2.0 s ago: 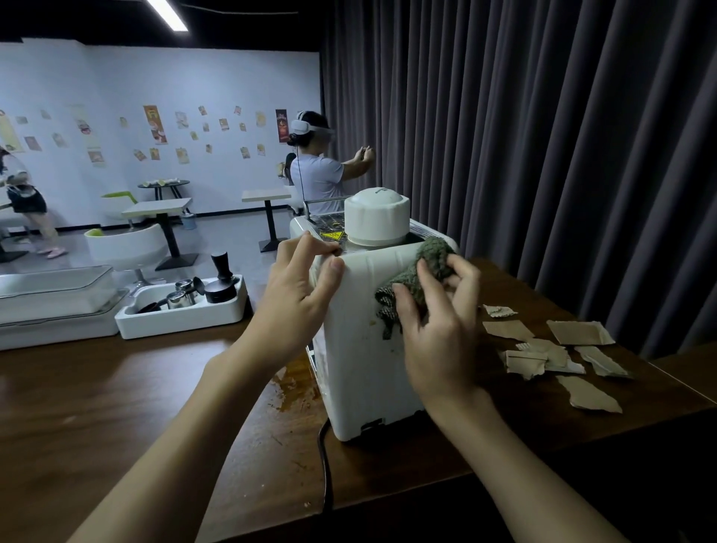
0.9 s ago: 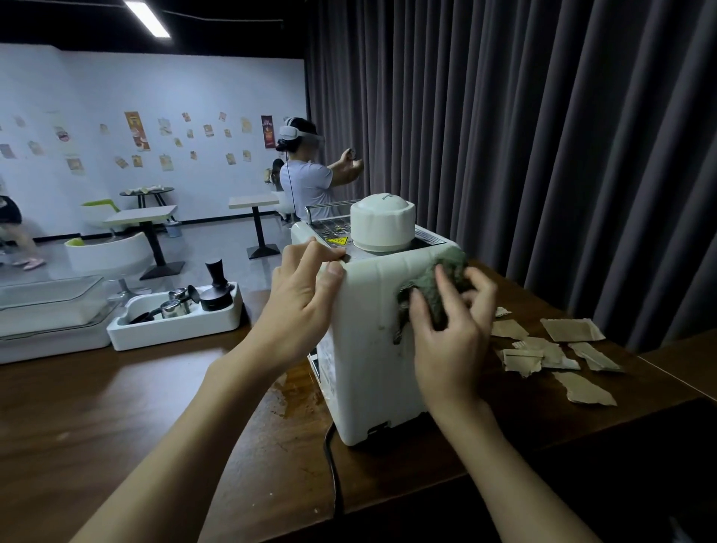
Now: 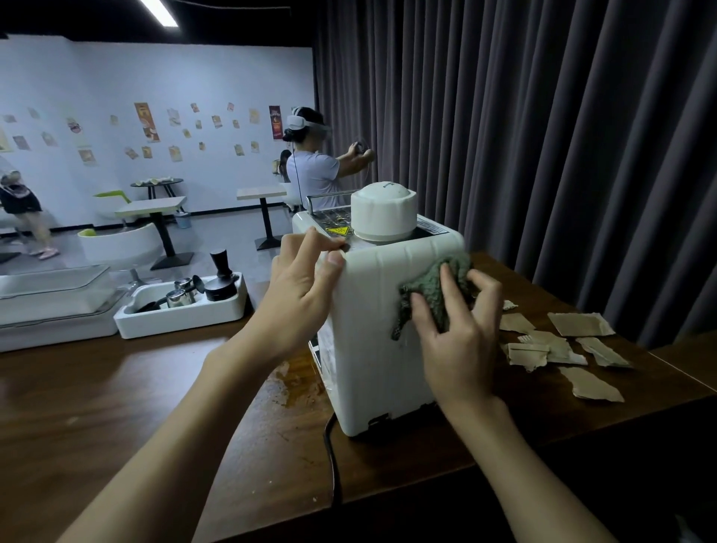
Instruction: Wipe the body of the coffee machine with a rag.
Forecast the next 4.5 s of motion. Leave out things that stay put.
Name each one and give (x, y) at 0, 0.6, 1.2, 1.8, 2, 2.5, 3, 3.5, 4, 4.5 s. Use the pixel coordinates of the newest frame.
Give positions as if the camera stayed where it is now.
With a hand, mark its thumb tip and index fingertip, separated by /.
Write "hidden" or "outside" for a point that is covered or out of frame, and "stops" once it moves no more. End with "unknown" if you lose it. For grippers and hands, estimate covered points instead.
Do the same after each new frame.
green knitted rag: (432, 290) (424, 309) (411, 332) (396, 353) (434, 351) (424, 374) (376, 403) (366, 407) (444, 370) (409, 365)
left hand: (338, 249)/(353, 251) (367, 268)/(355, 250) (367, 270)/(350, 250) (366, 275)/(351, 250) stops
right hand: (420, 294)/(448, 267) (415, 311)/(440, 288) (401, 344)/(421, 315) (389, 366)/(399, 341) (423, 359)/(441, 339) (417, 381)/(428, 365) (365, 421)/(372, 408) (360, 418)/(368, 408) (444, 372)/(451, 359) (407, 367)/(413, 356)

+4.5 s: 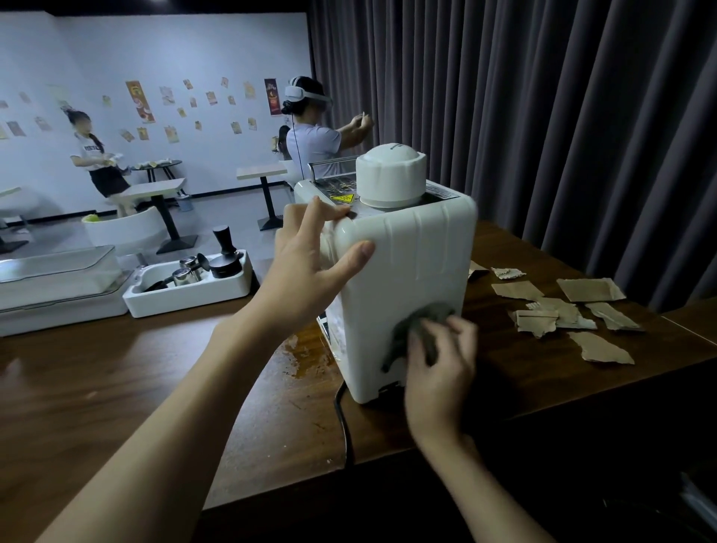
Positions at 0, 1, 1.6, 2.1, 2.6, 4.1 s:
green knitted rag: (416, 331) (371, 320) (382, 301) (416, 271) (445, 242) (425, 152)
left hand: (374, 242)/(354, 214) (372, 243)/(355, 214) (379, 238)/(359, 213) (367, 233)/(355, 218) (323, 215)/(353, 216) (433, 178)/(377, 156)
right hand: (414, 334)/(420, 323) (356, 336)/(357, 316) (371, 317)/(376, 298) (403, 276)/(420, 253) (436, 239)/(451, 218) (411, 170)/(414, 152)

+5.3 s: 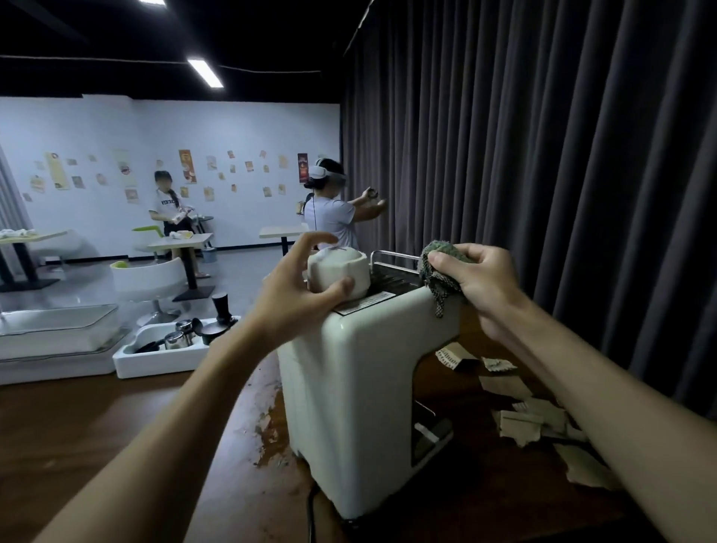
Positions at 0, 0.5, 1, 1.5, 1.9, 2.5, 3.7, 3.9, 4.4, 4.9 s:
green knitted rag: (441, 266) (463, 298) (455, 303) (458, 315) (441, 325) (451, 340) (431, 361) (464, 336) (453, 334) (450, 332)
white coffee machine: (365, 378) (374, 390) stops
left hand: (360, 285)/(342, 247) (352, 283)/(356, 250) (346, 300)/(346, 253) stops
right hand: (429, 256)/(433, 258) (450, 282)/(455, 278) (441, 310)/(464, 294) (449, 333)/(452, 321) (446, 350)/(446, 327) (455, 357)/(460, 333) (415, 379)/(426, 355) (448, 351)/(462, 331) (449, 347)/(465, 316) (443, 342)/(452, 317)

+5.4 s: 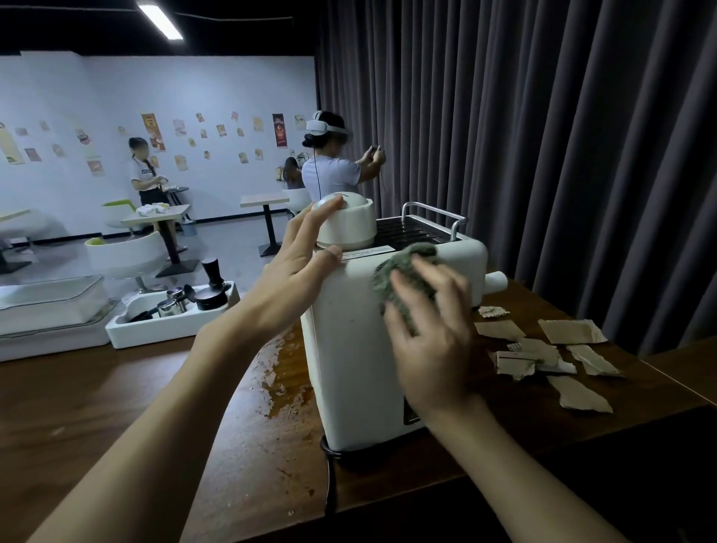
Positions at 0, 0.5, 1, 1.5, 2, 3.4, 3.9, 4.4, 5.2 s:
green knitted rag: (401, 279) (342, 291) (373, 317) (432, 307) (438, 311) (381, 343) (380, 364) (361, 396) (388, 430)
left hand: (339, 247)/(351, 197) (314, 221)/(345, 199) (338, 242)/(351, 197) (332, 244)/(341, 198) (331, 243)/(342, 198) (327, 249)/(340, 201) (328, 249)/(341, 199) (330, 260)/(345, 218) (334, 271)/(353, 244)
right hand: (395, 292)/(399, 267) (348, 314)/(336, 293) (367, 322)/(365, 299) (413, 307)/(434, 285) (424, 313)/(441, 290) (371, 350)/(377, 325) (370, 369)/(377, 351) (352, 416)/(356, 398) (379, 439)/(384, 432)

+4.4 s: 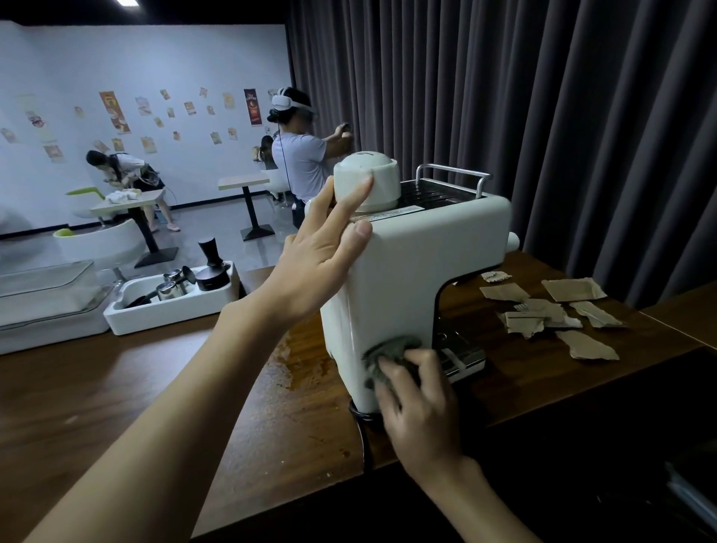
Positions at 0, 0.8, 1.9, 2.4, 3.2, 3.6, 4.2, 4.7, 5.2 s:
green knitted rag: (390, 359) (416, 390) (400, 395) (375, 340) (391, 272) (417, 228) (435, 198) stops
left hand: (366, 219)/(373, 177) (369, 230)/(383, 204) (374, 234)/(385, 208) (349, 229)/(374, 205) (332, 211)/(374, 207) (386, 242)/(375, 209) (390, 180)/(377, 146) (405, 184)/(375, 147) (385, 193)/(346, 128)
right hand: (381, 379)/(386, 361) (406, 400)/(412, 392) (389, 411)/(393, 392) (379, 352)/(370, 334) (391, 291)/(384, 252) (418, 241)/(408, 205) (418, 202)/(411, 176) stops

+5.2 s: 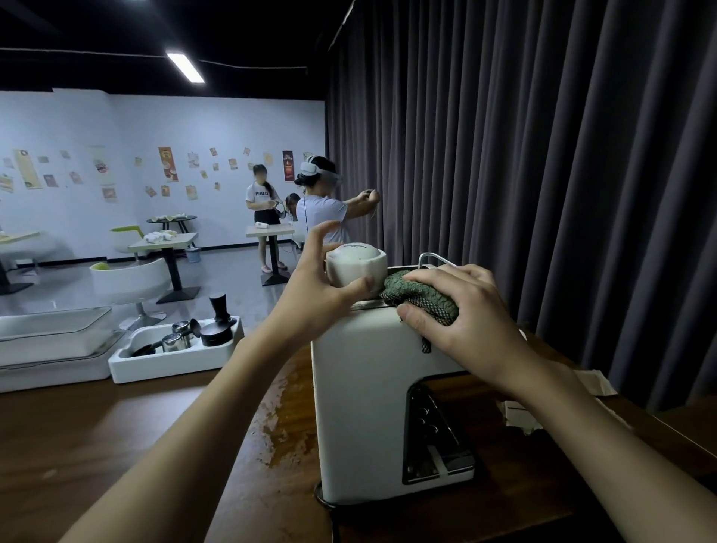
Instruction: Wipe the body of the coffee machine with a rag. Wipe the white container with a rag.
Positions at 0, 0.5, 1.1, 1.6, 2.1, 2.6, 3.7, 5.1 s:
green knitted rag: (420, 299) (421, 298) (421, 298) (421, 298) (419, 298) (420, 298) (615, 369) outside
round white container cap: (356, 269) (355, 268) (356, 266) (355, 265) (355, 264) (356, 265) (510, 355) outside
left hand: (374, 282)/(344, 222) (382, 281)/(341, 217) (377, 283)/(338, 223) (382, 284)/(338, 218) (377, 283)/(334, 221) (374, 280)/(332, 223) (539, 406)/(470, 312) outside
right hand: (402, 302)/(400, 276) (400, 302)/(400, 275) (400, 303)/(401, 275) (401, 303)/(402, 275) (401, 303)/(400, 272) (400, 302)/(401, 274) (584, 356)/(617, 350) outside

